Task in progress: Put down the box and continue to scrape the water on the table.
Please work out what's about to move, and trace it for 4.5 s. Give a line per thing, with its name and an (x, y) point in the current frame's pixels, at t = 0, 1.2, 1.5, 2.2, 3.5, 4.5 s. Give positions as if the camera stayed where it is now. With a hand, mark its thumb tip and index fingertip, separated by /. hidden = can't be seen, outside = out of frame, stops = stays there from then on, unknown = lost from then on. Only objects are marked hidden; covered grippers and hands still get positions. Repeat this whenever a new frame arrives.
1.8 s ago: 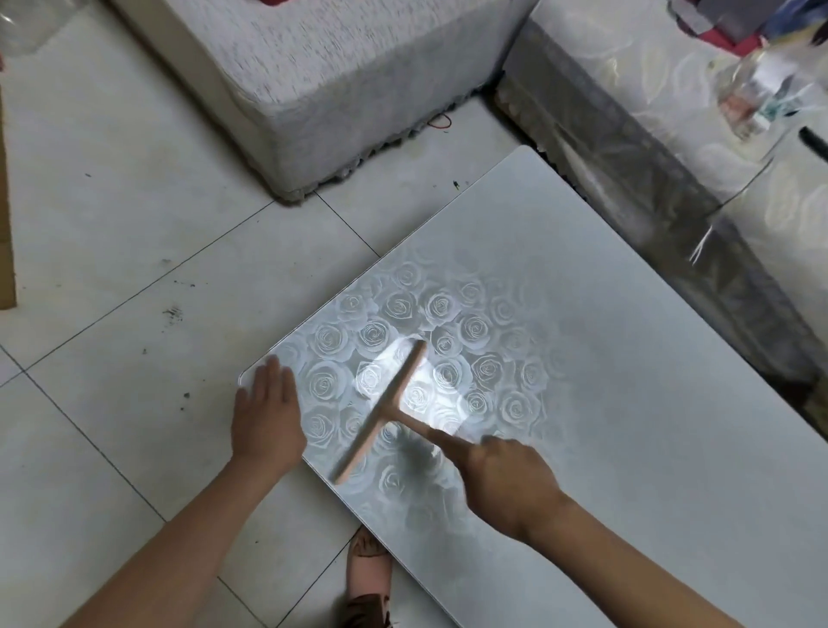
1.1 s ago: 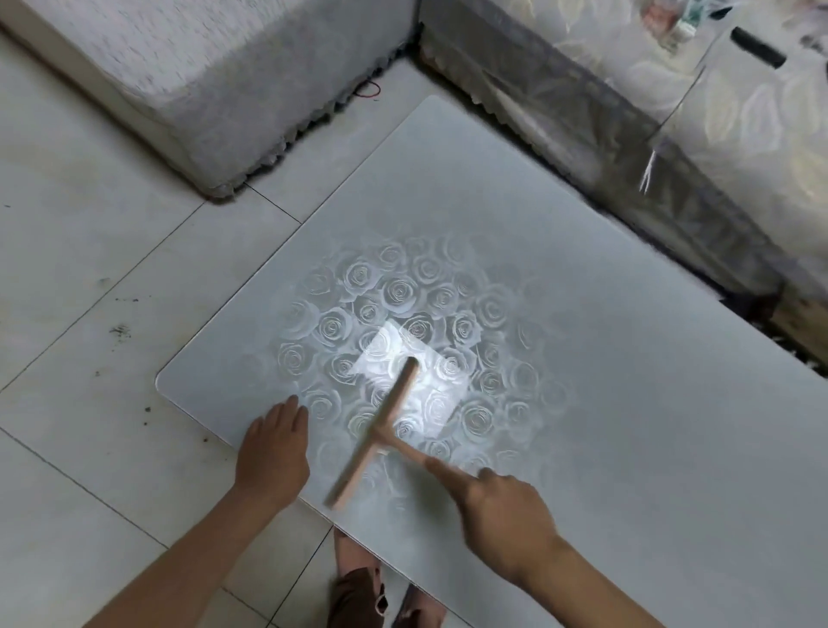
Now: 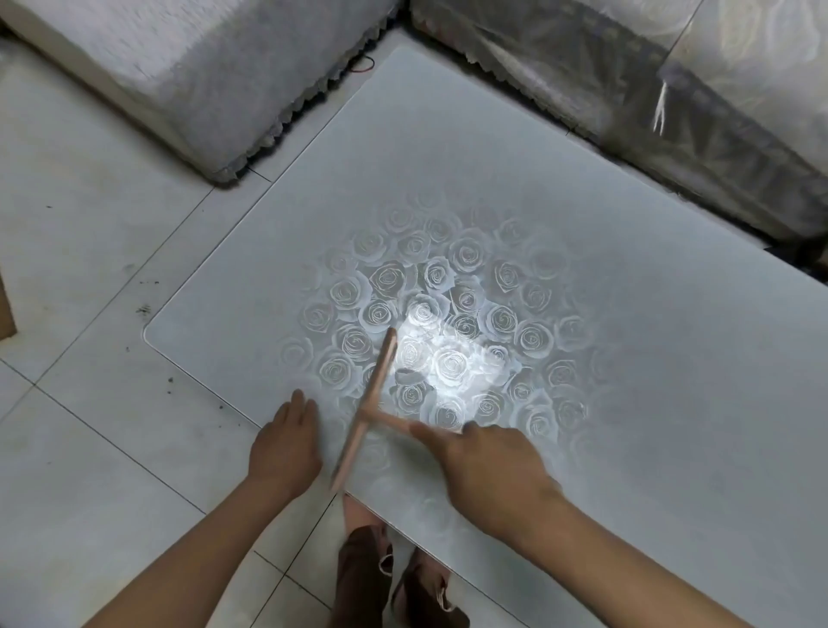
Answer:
pink squeegee: (370, 412) (371, 285) (280, 196) (248, 154) (322, 121) (362, 47)
left hand: (303, 438)/(311, 393) (313, 325)/(316, 295) (261, 249)/(270, 234) (251, 210)/(254, 227) (294, 171)/(307, 171) (330, 125)/(332, 99)
right hand: (463, 446)/(412, 404) (448, 330)/(420, 298) (336, 234)/(326, 215) (309, 183)/(286, 161) (372, 142)/(362, 137) (412, 60)/(396, 52)

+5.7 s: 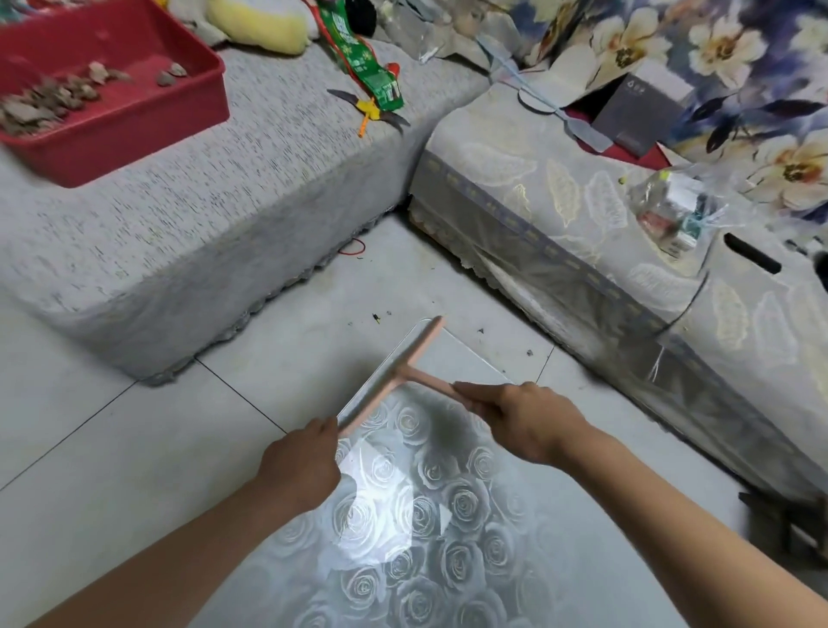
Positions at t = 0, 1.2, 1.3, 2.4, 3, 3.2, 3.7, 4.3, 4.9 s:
pink squeegee: (402, 370) (547, 477) (559, 495) outside outside outside outside outside outside
left hand: (326, 448)/(335, 406) (417, 554)/(445, 481) (441, 523)/(457, 459) outside/(515, 622) outside outside outside outside/(595, 614) (605, 609)/(607, 566)
right hand: (471, 395)/(451, 376) (618, 539)/(591, 501) (634, 572)/(606, 531) outside outside outside outside outside outside

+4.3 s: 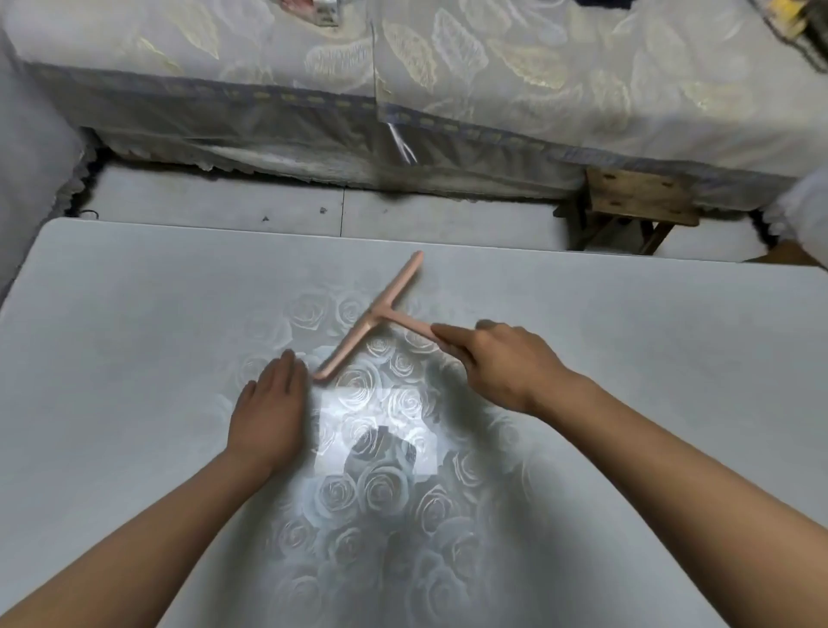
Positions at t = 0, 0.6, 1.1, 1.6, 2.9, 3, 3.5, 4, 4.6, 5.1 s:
pink squeegee: (380, 312) (394, 263) (399, 267) (475, 319) (562, 485) (480, 475) (561, 553) (567, 560) (491, 627) (333, 626)
left hand: (295, 402)/(300, 353) (308, 343)/(315, 314) (298, 347)/(315, 309) (305, 349)/(314, 314) (389, 462)/(386, 433) (377, 474)/(377, 440) (320, 548)/(339, 501) (313, 585)/(329, 529) outside/(294, 567) outside/(277, 574)
right hand: (451, 342)/(428, 323) (457, 291)/(436, 273) (461, 290)/(441, 273) (536, 363)/(515, 335) (633, 583)/(587, 497) (557, 551)/(519, 493) (648, 625)/(586, 544) outside/(624, 564) outside/(560, 627) outside/(395, 597)

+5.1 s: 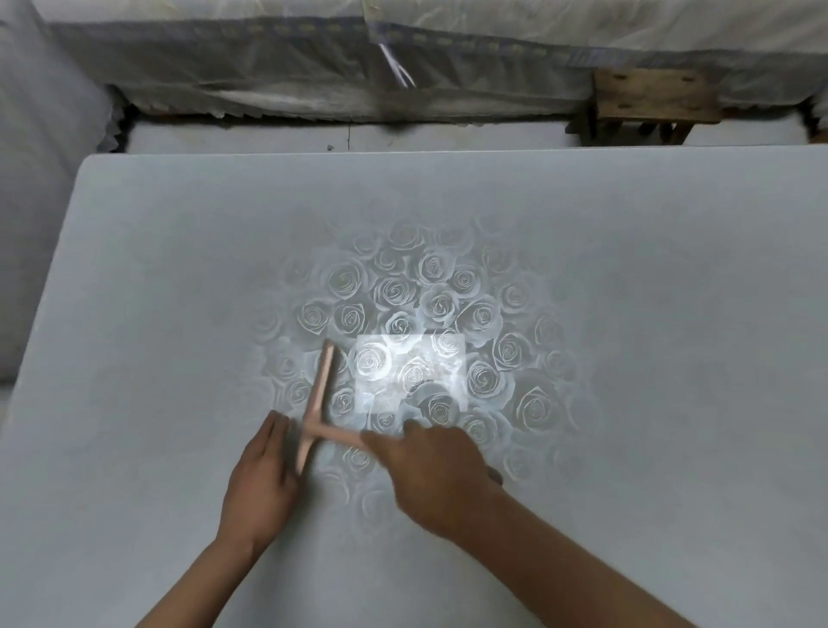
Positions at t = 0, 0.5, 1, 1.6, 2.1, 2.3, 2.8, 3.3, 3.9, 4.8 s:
pink squeegee: (313, 427) (345, 395) (357, 390) (261, 381) (347, 388) (401, 398) (262, 440) (381, 443) (510, 420) (722, 482)
left hand: (284, 468)/(284, 417) (296, 432)/(290, 401) (353, 394)/(359, 383) (260, 389)/(264, 372) (344, 397)/(344, 371) (395, 409)/(392, 378) (261, 451)/(265, 426) (385, 453)/(393, 426) (364, 516)/(349, 475) (513, 543)/(497, 531)
right hand: (401, 445)/(365, 415) (434, 420)/(396, 389) (426, 425)/(408, 406) (325, 400)/(312, 386) (426, 434)/(402, 405) (488, 454)/(460, 424) (333, 478)/(310, 451) (463, 507)/(442, 470) (610, 469)/(585, 450) outside/(823, 487)

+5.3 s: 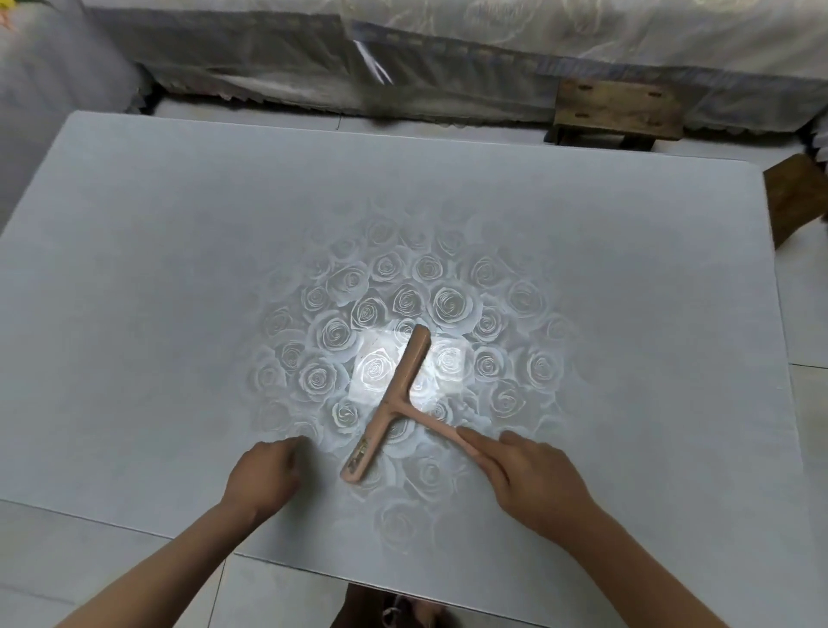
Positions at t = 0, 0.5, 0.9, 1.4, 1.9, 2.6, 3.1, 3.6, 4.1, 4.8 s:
pink squeegee: (395, 404) (337, 379) (380, 366) (350, 339) (307, 341) (297, 442) (269, 424) (347, 409) (728, 547) (686, 532)
left hand: (286, 456)/(306, 443) (257, 449)/(269, 425) (218, 476)/(225, 453) (196, 529)/(216, 477) (197, 534)/(221, 472) (143, 522)/(128, 492) (155, 518)/(127, 492) (251, 478)/(247, 433) (465, 528)/(443, 466) (469, 552)/(481, 492)
right hand: (476, 448)/(455, 415) (415, 418)/(395, 386) (471, 386)/(443, 362) (437, 320)/(411, 310) (392, 319)/(362, 309) (367, 476)/(357, 430) (327, 507)/(323, 453) (432, 474)/(419, 423) outside outside/(784, 568)

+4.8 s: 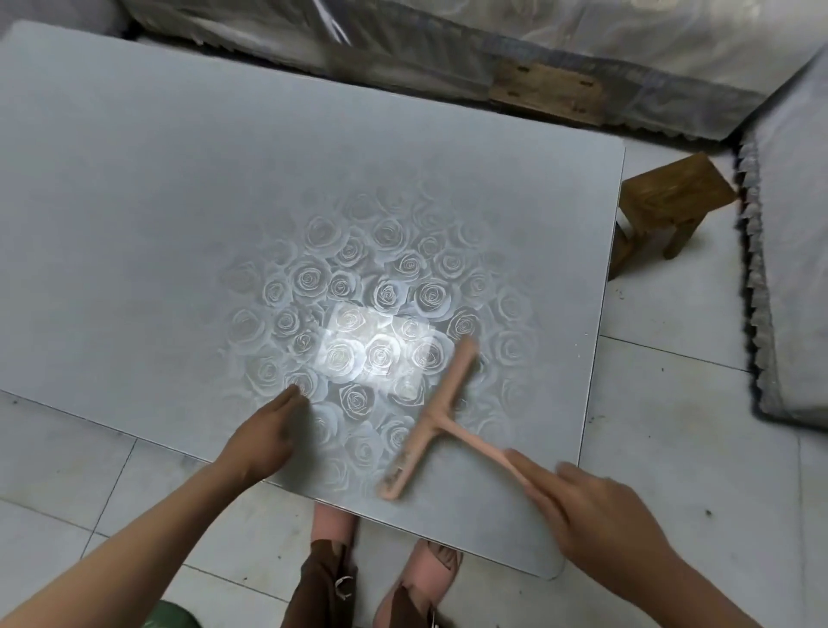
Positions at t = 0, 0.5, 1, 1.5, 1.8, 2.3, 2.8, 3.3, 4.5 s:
pink squeegee: (436, 417) (341, 384) (247, 362) (190, 324) (211, 373) (106, 337) (56, 328) (36, 307) (545, 324)
left hand: (278, 433)/(308, 391) (215, 450)/(212, 403) (161, 464)/(151, 433) (129, 440)/(142, 430) (108, 436)/(93, 420) (89, 429)/(93, 429) (93, 442)/(110, 426) (68, 426)/(85, 415) (391, 367)/(365, 358)
right hand: (524, 488)/(504, 450) (414, 441)/(392, 402) (308, 407)/(292, 367) (241, 361)/(233, 331) (258, 423)/(241, 382) (153, 379)/(138, 343) (98, 368)/(94, 339) (71, 332)/(83, 318) (643, 343)/(611, 313)

